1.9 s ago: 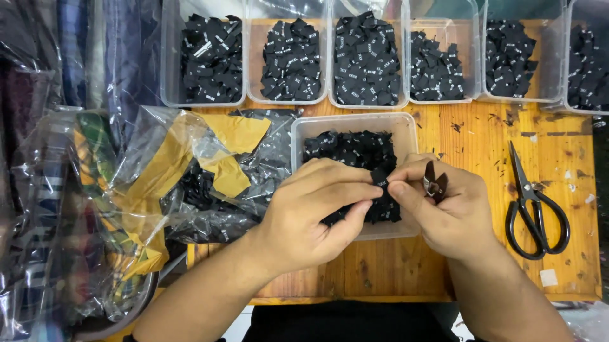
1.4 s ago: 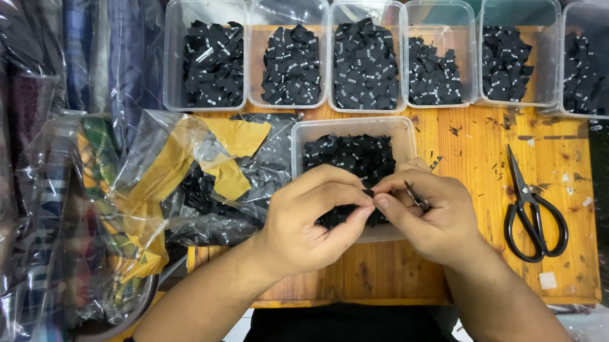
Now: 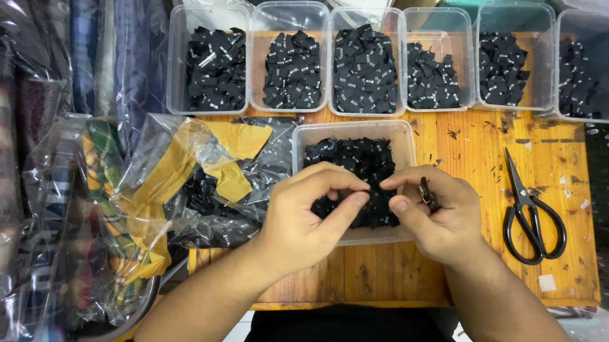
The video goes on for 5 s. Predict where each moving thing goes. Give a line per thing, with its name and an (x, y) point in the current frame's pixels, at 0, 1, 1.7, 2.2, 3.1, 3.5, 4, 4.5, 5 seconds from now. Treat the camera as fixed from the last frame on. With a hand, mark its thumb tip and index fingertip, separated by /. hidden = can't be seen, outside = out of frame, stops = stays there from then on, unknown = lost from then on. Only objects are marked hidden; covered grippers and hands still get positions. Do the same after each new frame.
small black thread snips: (427, 196) (390, 200) (388, 202) (388, 201) (388, 201) (388, 199) stops
left hand: (362, 193)/(365, 189) (351, 193)/(352, 201) (357, 198)/(356, 204) (358, 200)/(356, 206) (358, 201)/(356, 205) (360, 199)/(360, 198) (361, 201)/(360, 203) (364, 203)/(364, 202) (365, 206)/(366, 203)
right hand: (393, 198)/(387, 188) (380, 211)/(365, 193) (378, 209)/(363, 199) (377, 209)/(363, 201) (376, 210)/(363, 199) (377, 209)/(366, 197) stops

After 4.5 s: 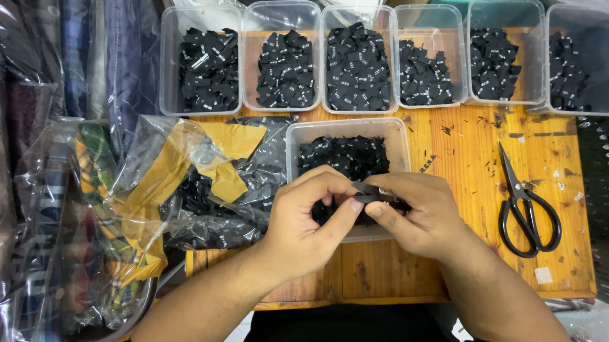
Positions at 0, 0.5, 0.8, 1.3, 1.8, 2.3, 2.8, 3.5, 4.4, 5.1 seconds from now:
small black thread snips: (383, 195) (383, 192) (383, 192) (382, 192) (383, 192) (382, 192) (383, 192) (384, 192) (384, 191) (405, 171)
right hand: (370, 207)/(360, 195) (372, 204)/(362, 191) (372, 203)/(362, 190) (371, 204)/(361, 191) (370, 205)/(361, 191) (370, 204)/(363, 188) (370, 205)/(363, 190) (372, 205)/(364, 187) (372, 204)/(363, 186) (406, 181)/(382, 170)

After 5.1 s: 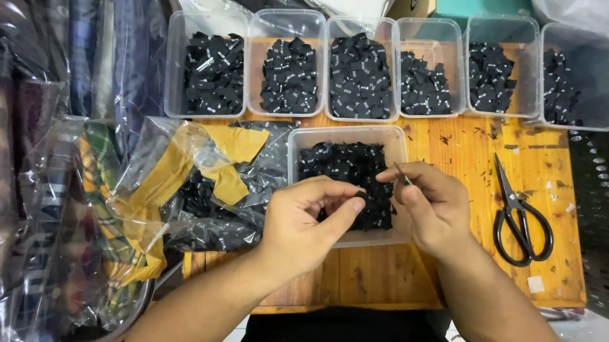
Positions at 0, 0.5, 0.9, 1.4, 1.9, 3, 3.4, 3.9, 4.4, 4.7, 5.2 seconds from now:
small black thread snips: (405, 180) (397, 190) (381, 196) (380, 202) (379, 202) (399, 204) (421, 196) (421, 194) (423, 191) (426, 186) (421, 193)
small black fabric label: (361, 194) (354, 190) (354, 188) (354, 191) (354, 192) (366, 200) (383, 195) (385, 192) (389, 187) (393, 183) (387, 190)
left hand: (360, 201)/(362, 194) (349, 194)/(353, 193) (345, 192)/(348, 184) (345, 195)/(348, 187) (345, 196)/(348, 188) (360, 210)/(360, 181) (363, 209)/(363, 177) (361, 200)/(364, 188) (359, 197)/(360, 199) (354, 195)/(355, 200) (361, 200)/(361, 206)
right hand: (407, 190)/(384, 178) (398, 200)/(379, 182) (382, 203)/(368, 194) (372, 211)/(362, 196) (372, 211)/(361, 196) (380, 218)/(375, 194) (392, 196)/(392, 206) (393, 193)/(393, 202) (397, 188)/(397, 197) (399, 186)/(398, 194) (394, 192)/(393, 202)

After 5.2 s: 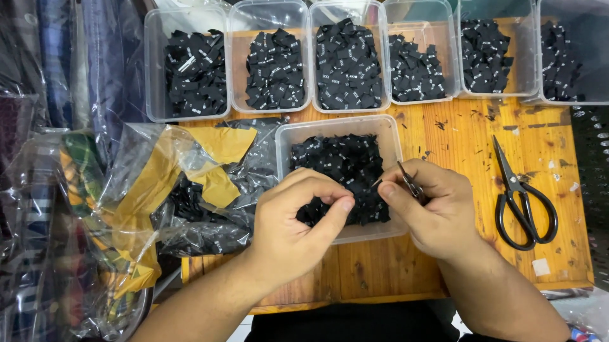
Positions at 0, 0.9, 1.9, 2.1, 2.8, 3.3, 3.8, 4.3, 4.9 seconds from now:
small black thread snips: (412, 184) (415, 191) (419, 166) (415, 156) (383, 194) (377, 192) (374, 195) stops
small black fabric label: (377, 183) (376, 191) (383, 173) (378, 164) (325, 200) (346, 184) (342, 185) stops
left hand: (348, 196)/(349, 203) (345, 221)/(342, 226) (319, 182)/(321, 178) (310, 178)/(314, 171) (320, 204)/(303, 212) (337, 195)/(340, 185) (334, 192)/(338, 189) stops
right hand: (384, 185)/(385, 195) (385, 189)/(382, 195) (393, 170)/(394, 177) (389, 160)/(387, 166) (373, 207)/(362, 185) (377, 201)/(364, 187) (369, 203)/(359, 191) (367, 205)/(357, 193) (366, 206)/(354, 193)

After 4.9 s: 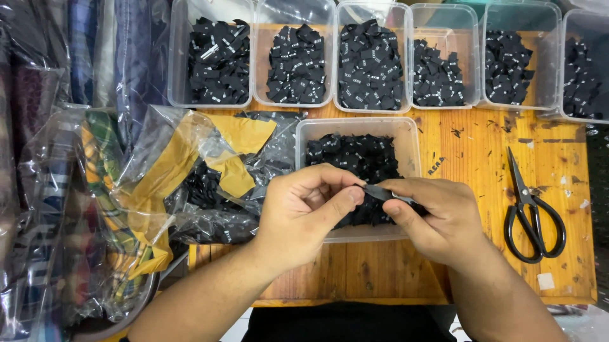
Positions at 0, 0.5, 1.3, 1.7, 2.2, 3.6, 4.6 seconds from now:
small black thread snips: (392, 197) (396, 192) (422, 167) (419, 169) (419, 156) (435, 159) (433, 165)
left hand: (360, 193)/(362, 188) (358, 192)/(363, 186) (280, 125)/(295, 88) (291, 119)/(289, 78) (339, 165)/(351, 153) (337, 168)/(340, 153) (339, 195)/(348, 197)
right hand: (387, 205)/(374, 192) (394, 198)/(382, 186) (430, 180)/(411, 165) (429, 182)/(415, 165) (425, 169)/(412, 153) (421, 164)/(415, 155) (418, 167)/(411, 157)

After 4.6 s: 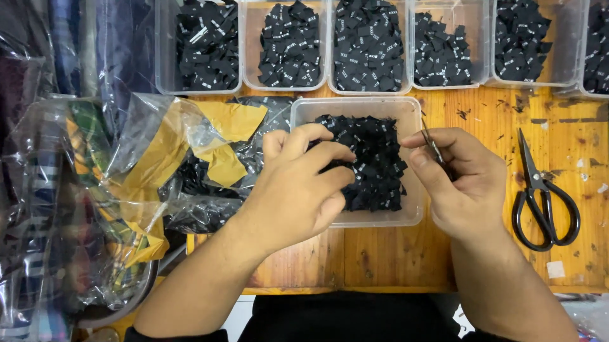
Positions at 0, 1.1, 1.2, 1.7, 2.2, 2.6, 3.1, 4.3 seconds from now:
small black thread snips: (434, 150) (429, 155) (430, 155) (427, 155) (422, 154) (425, 154) (443, 142) (455, 123)
left hand: (332, 183)/(342, 185) (341, 191)/(337, 193) (341, 194)/(338, 191) (346, 193)/(358, 172) (355, 178)/(369, 184) (359, 176)/(367, 183) (343, 169)/(346, 151) (374, 199)/(392, 178)
right hand: (417, 152)/(410, 141) (410, 156)/(405, 146) (409, 156)/(406, 146) (408, 156)/(404, 146) (403, 157)/(399, 147) (407, 154)/(402, 146) (423, 137)/(423, 132) (438, 118)/(429, 115)

